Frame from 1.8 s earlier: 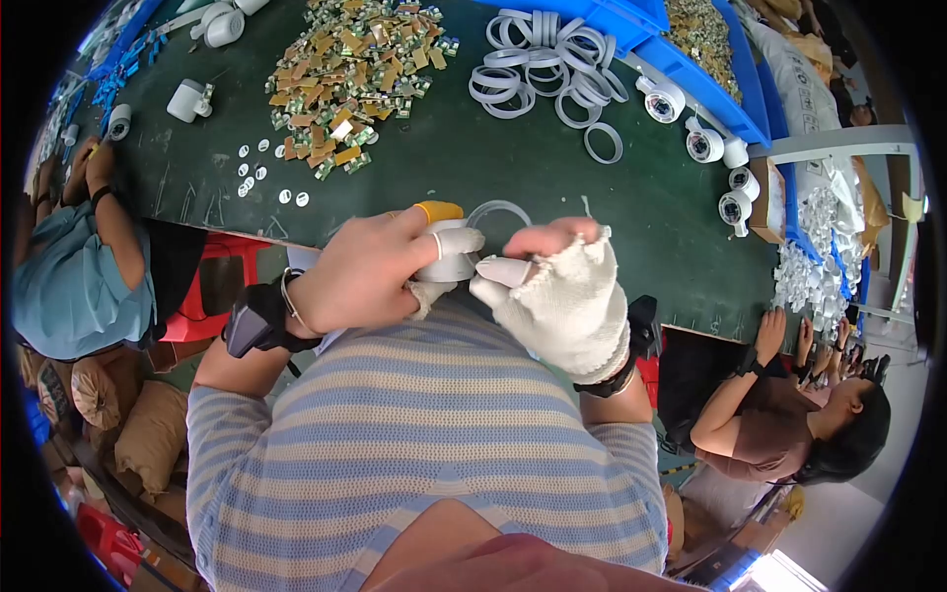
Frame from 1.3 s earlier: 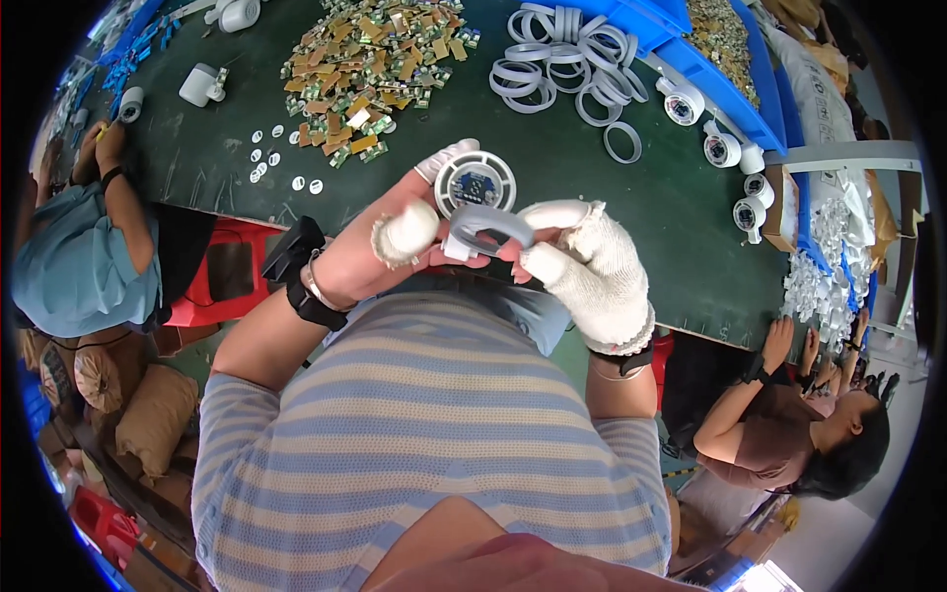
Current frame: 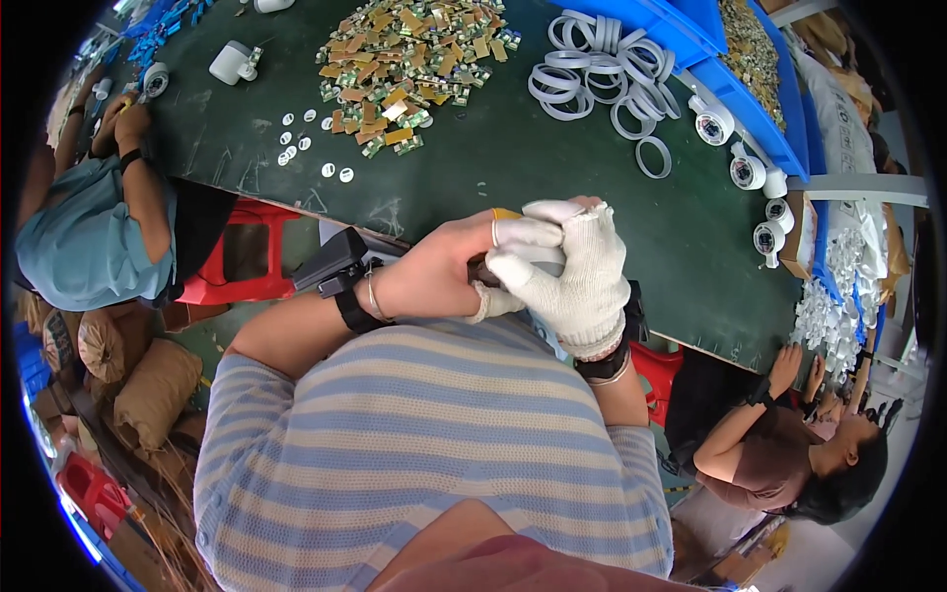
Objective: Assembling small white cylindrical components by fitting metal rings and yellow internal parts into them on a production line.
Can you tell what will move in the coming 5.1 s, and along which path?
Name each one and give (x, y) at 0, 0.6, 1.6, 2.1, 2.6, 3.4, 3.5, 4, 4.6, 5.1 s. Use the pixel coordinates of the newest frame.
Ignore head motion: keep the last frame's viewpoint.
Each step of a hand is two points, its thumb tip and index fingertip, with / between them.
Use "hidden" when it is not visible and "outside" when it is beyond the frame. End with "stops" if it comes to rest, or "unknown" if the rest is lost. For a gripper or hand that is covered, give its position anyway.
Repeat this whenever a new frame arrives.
white cylindrical housing: (530, 255) (606, 239) (555, 226) (544, 234) (545, 262) (561, 254) (559, 254) (559, 256) (540, 241) (484, 231)
grey ring: (527, 268) (618, 237) (573, 212) (561, 216) hidden hidden hidden hidden (536, 225) (486, 248)
small yellow-green circuit board: hidden (427, 166) (521, 233) (512, 221) (518, 243) (519, 245) (515, 243) (517, 243) (513, 252) hidden
left hand: (516, 304)/(554, 237) (402, 169)/(409, 152) (504, 249)/(519, 221) (497, 238)/(503, 210) (502, 257)/(511, 232) (498, 258)/(506, 235) (496, 256)/(504, 233) (499, 256)/(505, 233) (499, 261)/(505, 240) (455, 208)/(453, 185)
right hand: (491, 272)/(516, 223) (620, 201)/(636, 194) (548, 253)/(559, 248) (548, 240)/(554, 240) (537, 252)/(548, 248) (534, 264)/(544, 250) (528, 263)/(539, 251) (535, 258)/(543, 250) (528, 262)/(536, 248) (547, 251)/(561, 220)

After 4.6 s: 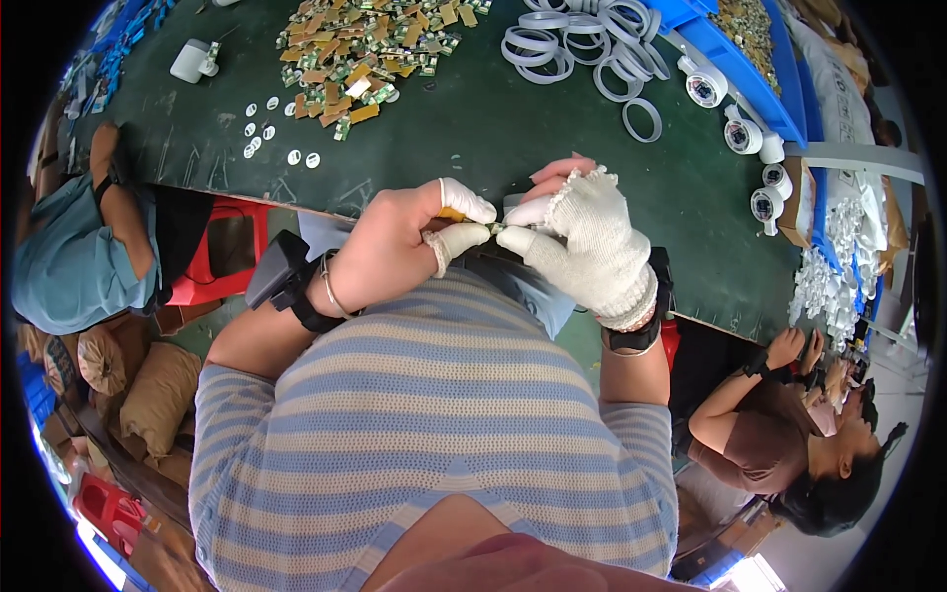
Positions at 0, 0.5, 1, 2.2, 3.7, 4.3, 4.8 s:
white cylindrical housing: (522, 215) (459, 209) outside stops
grey ring: (515, 200) (458, 230) outside stops
white cylindrical housing: (767, 206) (767, 206) (772, 209) (492, 167) (500, 208) (591, 197) (610, 178)
grey ring: (642, 120) (642, 120) (642, 120) (500, 210) (508, 226) (599, 204) (620, 170)
left hand: (480, 239)/(485, 216) (427, 186)/(423, 161) (267, 78)/(243, 29) (472, 237)/(488, 126) (502, 269)/(516, 167) (418, 178)/(414, 122) (405, 136)/(419, 107)
right hand: (511, 238)/(519, 223) (530, 227)/(543, 192) (779, 184)/(794, 197) (540, 238)/(538, 209) (499, 236)/(528, 158) (577, 151)/(589, 164) (574, 211)/(582, 195)

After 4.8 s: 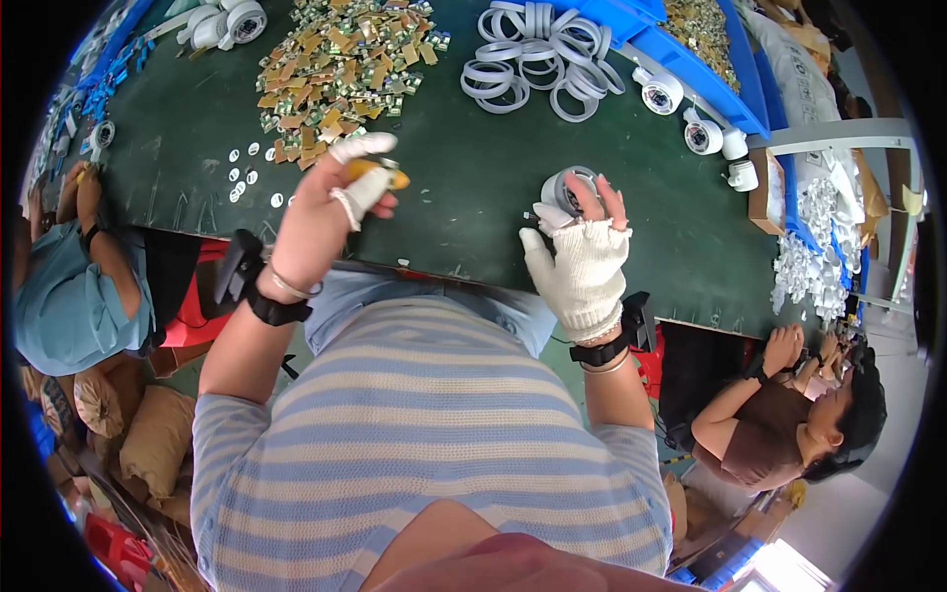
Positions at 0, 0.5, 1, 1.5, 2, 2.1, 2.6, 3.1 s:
white cylindrical housing: (567, 197) (508, 256) (492, 250) (491, 246) (490, 237) (489, 234) (485, 239) (184, 70)
grey ring: (577, 188) hidden hidden hidden (486, 219) (485, 220) (320, 127) (178, 67)
small yellow-green circuit board: (385, 164) (439, 209) (464, 225) (462, 237) (464, 245) (464, 247) (443, 226) hidden
left hand: (376, 176)/(387, 148) (429, 208)/(439, 188) (447, 228)/(452, 207) (449, 254)/(451, 228) (452, 257)/(457, 233) (450, 261)/(453, 237) (414, 235)/(413, 210) (235, 140)/(209, 102)
right hand: (539, 232)/(544, 215) (531, 228)/(532, 223) (481, 236)/(490, 227) (484, 249)/(489, 236) (482, 259)/(489, 245) (480, 259)/(486, 243) (473, 247)/(479, 224) (692, 168)/(710, 167)

